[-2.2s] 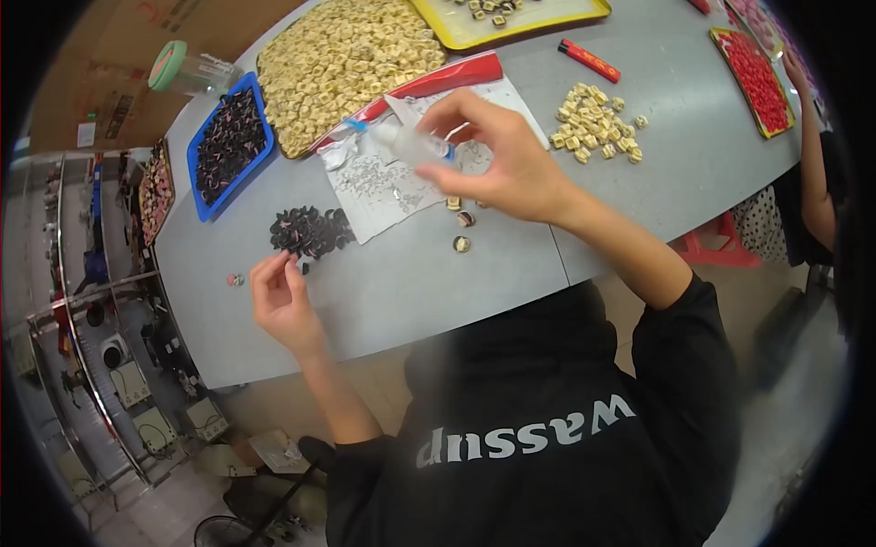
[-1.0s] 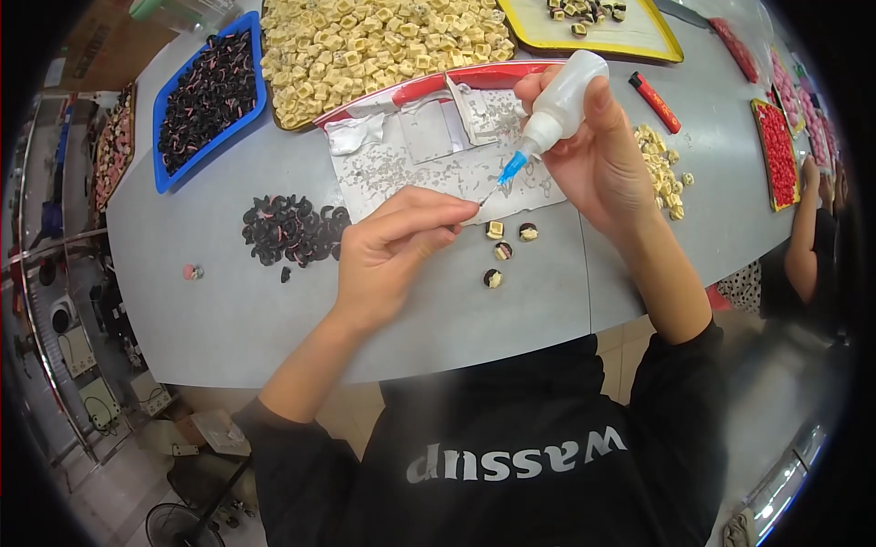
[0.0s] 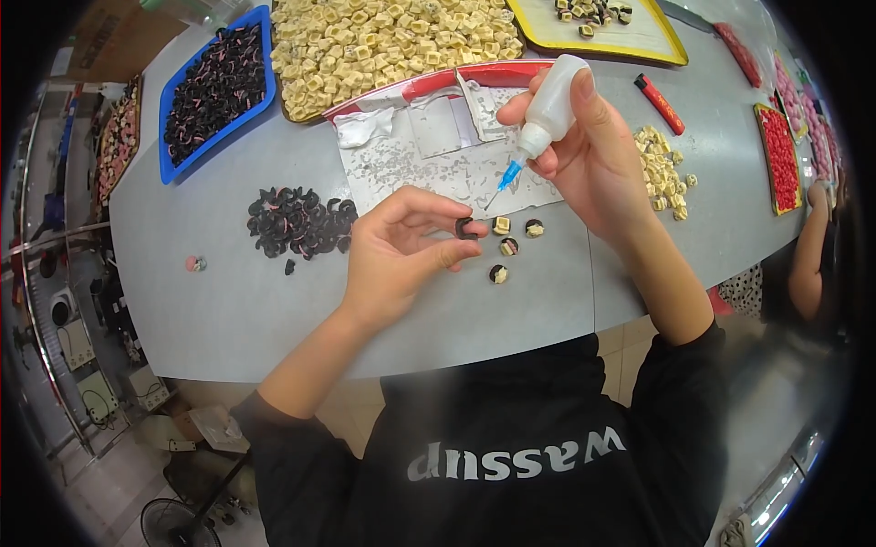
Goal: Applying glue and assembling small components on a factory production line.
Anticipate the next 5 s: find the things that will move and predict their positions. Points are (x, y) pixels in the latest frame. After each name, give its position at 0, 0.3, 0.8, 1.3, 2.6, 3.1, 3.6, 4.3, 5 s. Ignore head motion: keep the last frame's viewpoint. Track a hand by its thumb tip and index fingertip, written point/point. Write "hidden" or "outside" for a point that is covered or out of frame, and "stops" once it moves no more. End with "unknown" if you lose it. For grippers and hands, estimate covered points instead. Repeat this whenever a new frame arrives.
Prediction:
clear glue bottle with blue nozzle: (552, 107) (550, 120) (540, 140) (535, 140) (544, 139) (539, 147) (546, 140) (545, 141) (552, 136)
small black C-shaped piece: (464, 228) (469, 243) (467, 244) (468, 244) hidden hidden (467, 250) stops
left hand: (473, 249)/(458, 212) (477, 261)/(470, 223) (477, 271)/(469, 227) (479, 272)/(470, 228) unknown
right hand: (597, 66)/(529, 88) (595, 78)/(524, 97) (560, 117)/(514, 111) (570, 119)/(512, 122) (577, 114)/(520, 120) (574, 123)/(518, 130) (575, 125)/(522, 124) (558, 132)/(520, 102) (563, 126)/(531, 105)

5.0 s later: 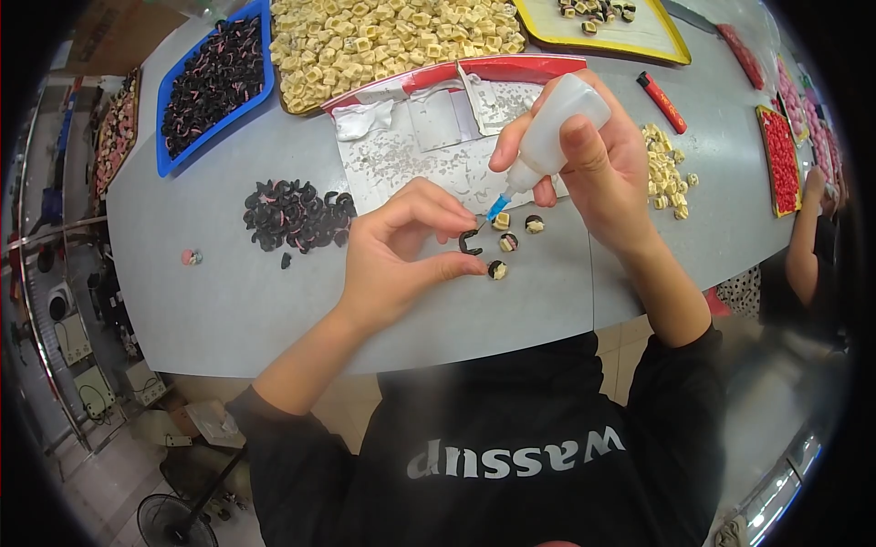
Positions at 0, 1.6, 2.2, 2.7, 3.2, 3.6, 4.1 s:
clear glue bottle with blue nozzle: (556, 130) (555, 138) (567, 121) (482, 167) (451, 186) stops
small black C-shaped piece: (467, 243) (467, 245) (466, 242) (359, 193) (369, 188) (389, 192) (426, 216)
left hand: (479, 271)/(467, 228) (480, 273)/(468, 230) (476, 270)/(464, 227) (389, 202)/(349, 184) (394, 201)/(361, 181) (410, 206)/(379, 186) (452, 232)/(423, 203)
right hand: (567, 120)/(535, 98) (591, 123)/(537, 117) (596, 110)/(541, 104) (486, 186)/(491, 156) (590, 110)/(603, 98) (654, 133)/(652, 124) (589, 117)/(581, 100)

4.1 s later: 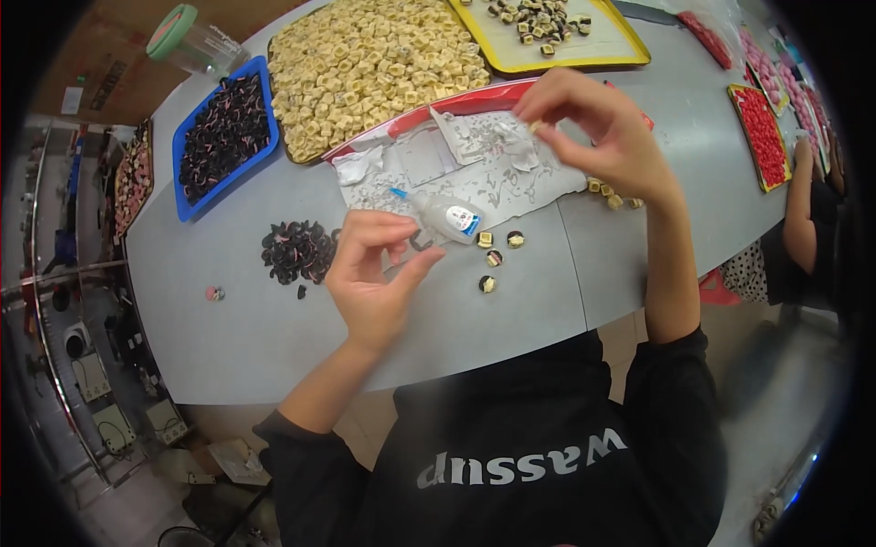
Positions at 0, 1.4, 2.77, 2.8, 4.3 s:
small black C-shaped piece: (416, 242) (437, 259) hidden hidden hidden
small cream patterned piece: (535, 129) (447, 252) (458, 274) (459, 274) hidden
left hand: (441, 254)/(411, 232) (457, 274)/(432, 249) (465, 285)/(442, 266) (463, 285)/(441, 268) unknown
right hand: (547, 136)/(536, 123) (462, 254)/(450, 236) (474, 279)/(478, 218) (470, 280)/(476, 223) (460, 291)/(451, 291)

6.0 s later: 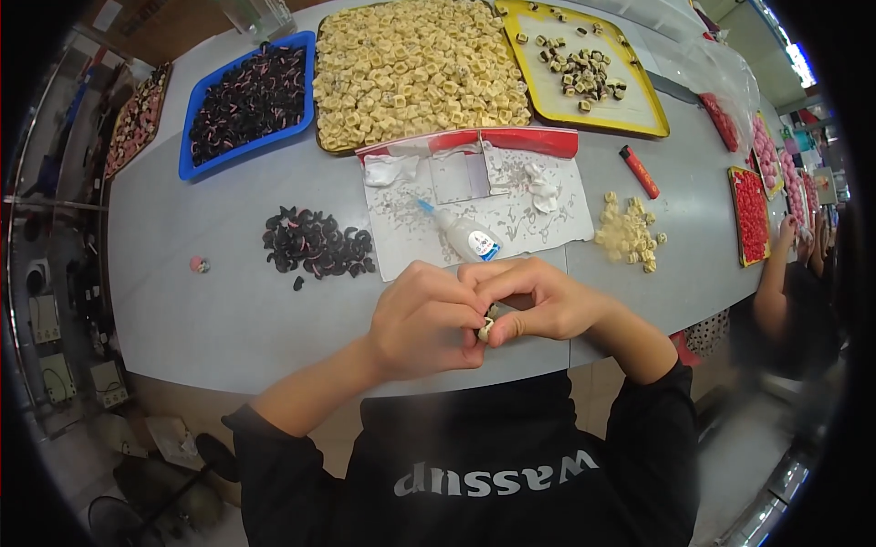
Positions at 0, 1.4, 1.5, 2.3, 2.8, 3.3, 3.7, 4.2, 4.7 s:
small black C-shaped piece: (489, 323) (476, 308) (476, 308) (475, 300) (475, 305) (472, 306) (470, 303) (454, 280) (467, 297)
small cream patterned piece: (486, 330) (476, 303) (476, 303) (476, 296) (477, 302) (473, 302) (471, 300) (460, 279) (473, 296)
left hand: (481, 331)/(483, 321) (471, 319)/(487, 282) (470, 318)/(488, 283) (461, 308)/(493, 284) (461, 311)/(490, 290) (470, 310)/(486, 290) (464, 306)/(487, 290) (456, 291)/(450, 265) (467, 301)/(462, 285)
right hand: (490, 347)/(478, 341) (488, 323)/(476, 292) (488, 323)/(476, 291) (482, 314)/(468, 285) (480, 317)/(468, 292) (476, 315)/(467, 295) (473, 310)/(465, 288) (484, 294)/(484, 258) (481, 312)/(490, 262)

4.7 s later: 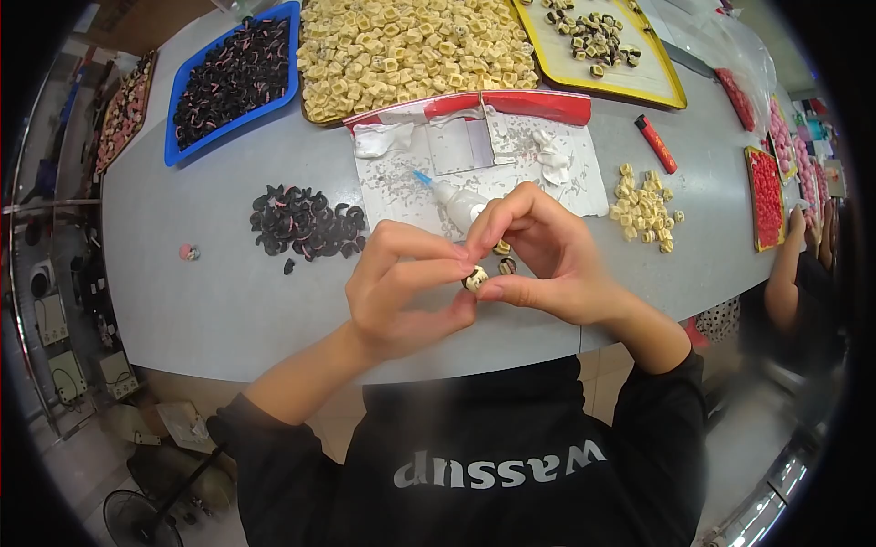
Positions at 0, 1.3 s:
small black C-shaped piece: (468, 280) (456, 258)
small cream patterned piece: (475, 279) (461, 256)
left hand: (469, 283)/(461, 268) (460, 284)/(460, 243)
right hand: (484, 297)/(494, 242) (496, 276)/(480, 227)

